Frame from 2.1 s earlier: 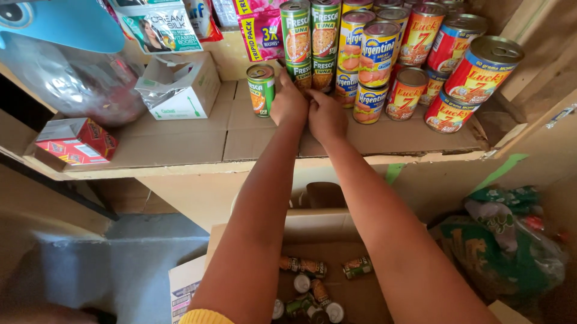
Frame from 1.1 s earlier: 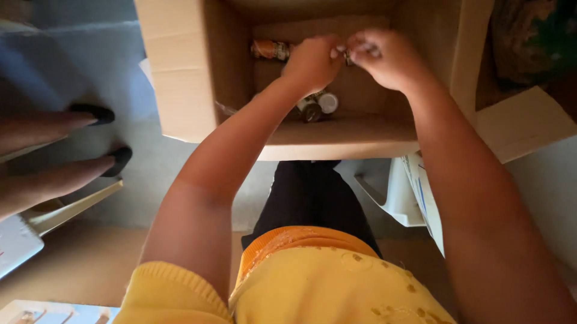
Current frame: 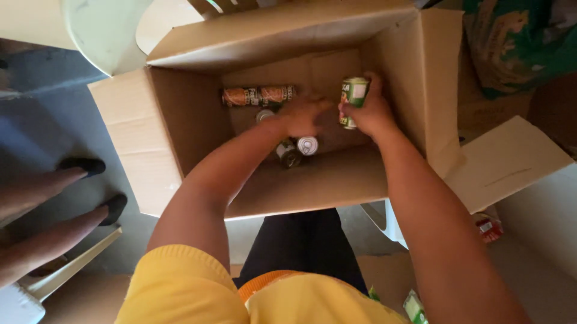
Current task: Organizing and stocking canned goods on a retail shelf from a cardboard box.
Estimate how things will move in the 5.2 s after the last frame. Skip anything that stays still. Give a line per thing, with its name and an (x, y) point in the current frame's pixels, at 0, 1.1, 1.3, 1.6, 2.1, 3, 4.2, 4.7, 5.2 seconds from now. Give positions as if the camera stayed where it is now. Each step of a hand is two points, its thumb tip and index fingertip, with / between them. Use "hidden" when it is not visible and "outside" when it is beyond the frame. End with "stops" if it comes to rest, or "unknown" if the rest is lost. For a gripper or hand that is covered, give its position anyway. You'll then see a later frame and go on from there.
green Fresca tuna can: (352, 102) outside hidden hidden hidden hidden hidden hidden hidden
green Fresca tuna can: (277, 94) (254, 31) hidden hidden hidden hidden hidden hidden hidden
left hand: (320, 128)/(326, 102) (279, 26)/outside outside unknown
right hand: (339, 103)/(366, 70) outside unknown

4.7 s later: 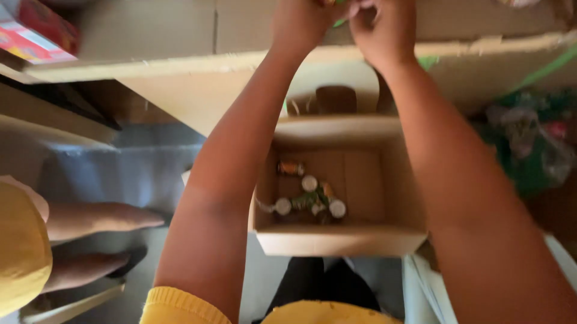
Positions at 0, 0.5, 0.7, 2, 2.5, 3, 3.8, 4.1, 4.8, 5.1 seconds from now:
green Fresca tuna can: (339, 11) hidden hidden outside outside outside outside outside hidden hidden
green Fresca tuna can: (290, 168) (283, 155) (281, 150) (338, 112) outside outside outside stops
left hand: (353, 9)/(321, 10) (327, 113)/(321, 108) (308, 165)/(314, 153) (343, 131)/(322, 112) outside outside outside outside (327, 63)/(330, 48) (319, 145)/(321, 131)
right hand: (355, 7)/outside (342, 130)/(347, 121) (328, 178)/(327, 162) (350, 125)/(341, 126) outside outside outside outside (339, 56)/(337, 46) (330, 151)/(334, 140)

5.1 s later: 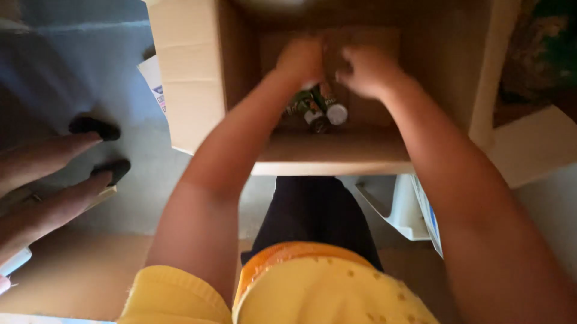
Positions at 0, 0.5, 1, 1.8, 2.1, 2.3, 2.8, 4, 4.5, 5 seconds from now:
green Fresca tuna can: (314, 89) (316, 80) (318, 72) outside hidden hidden hidden hidden hidden hidden
green Fresca tuna can: (327, 93) (332, 83) (338, 74) outside hidden hidden hidden hidden hidden hidden
left hand: (323, 63)/(328, 41) (323, 74)/(327, 68) (321, 80)/(317, 61) outside unknown
right hand: (338, 74)/(344, 56) (331, 102)/(333, 82) (336, 87)/(345, 68) outside unknown

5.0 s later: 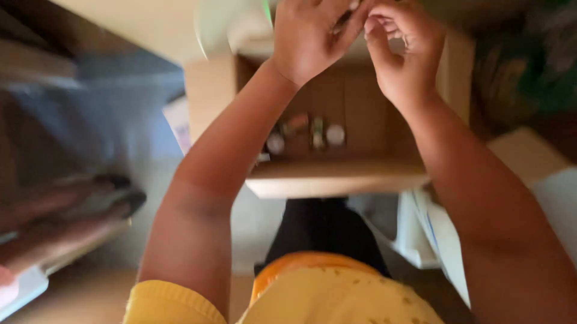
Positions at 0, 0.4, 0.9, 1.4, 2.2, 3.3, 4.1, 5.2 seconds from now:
green Fresca tuna can: (317, 132) (317, 132) (330, 144) (338, 91) outside outside outside hidden
green Fresca tuna can: (335, 135) (335, 135) (343, 140) (371, 98) outside outside hidden hidden
right hand: (372, 24)/(371, 17) (355, 142)/(355, 130) (347, 144)/(343, 137) (375, 111)/(373, 87) outside outside outside outside

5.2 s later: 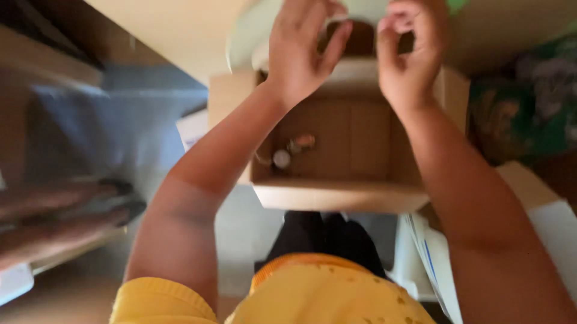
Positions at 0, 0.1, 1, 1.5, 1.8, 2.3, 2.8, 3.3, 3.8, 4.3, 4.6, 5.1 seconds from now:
green Fresca tuna can: (301, 143) (301, 143) (309, 146) (345, 133) (351, 124) (372, 82) outside outside outside outside outside outside
green Fresca tuna can: (281, 159) (281, 159) hidden hidden (299, 155) (330, 89) outside outside outside outside outside outside
left hand: (341, 23)/(328, 6) (336, 79)/(333, 68) (300, 151)/(301, 141) (316, 161)/(319, 141) (299, 158)/(298, 149) (331, 78)/(330, 54) outside outside outside outside outside outside
right hand: (385, 21)/(389, 12) (353, 76)/(355, 66) (327, 160)/(331, 134) (337, 151)/(342, 141) (336, 136)/(343, 133) (365, 77)/(358, 75) outside outside outside outside outside outside

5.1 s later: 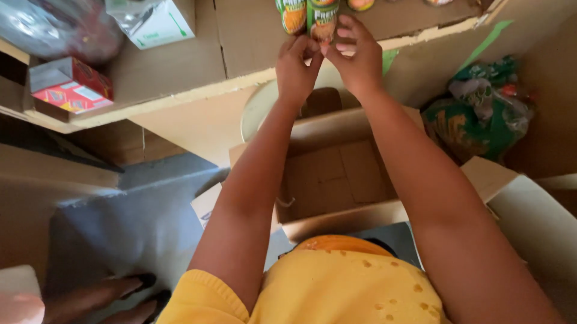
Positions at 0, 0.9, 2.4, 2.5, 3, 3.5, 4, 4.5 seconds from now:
green Fresca tuna can: (322, 22) hidden outside outside outside hidden hidden hidden
stacked Young's Town sardine cans: hidden hidden outside outside outside (331, 29) (309, 169) (299, 184)
bunch of green Young's Town sardine cans: hidden hidden outside outside outside outside (347, 139) (337, 177)
left hand: (320, 53)/(313, 53) outside unknown
right hand: (323, 48)/(342, 17) outside outside outside outside outside (355, 158)/(342, 131) (342, 195)/(336, 175)

